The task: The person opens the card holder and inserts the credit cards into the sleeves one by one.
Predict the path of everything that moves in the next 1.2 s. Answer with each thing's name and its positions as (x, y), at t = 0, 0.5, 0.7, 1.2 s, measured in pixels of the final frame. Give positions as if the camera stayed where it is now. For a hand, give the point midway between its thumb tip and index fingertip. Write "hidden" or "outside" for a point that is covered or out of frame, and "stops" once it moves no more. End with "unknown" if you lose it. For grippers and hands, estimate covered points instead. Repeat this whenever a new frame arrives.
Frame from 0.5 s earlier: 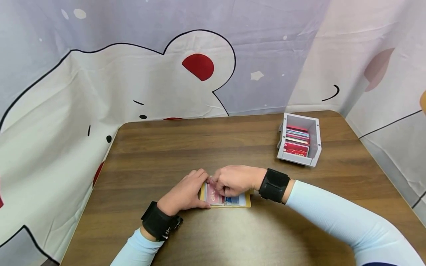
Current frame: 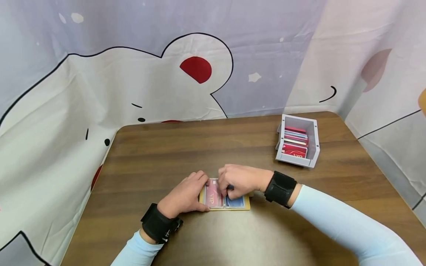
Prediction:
left hand: (210, 200) (235, 199) (244, 201) (245, 199)
right hand: (228, 195) (294, 140) (292, 148) (294, 145)

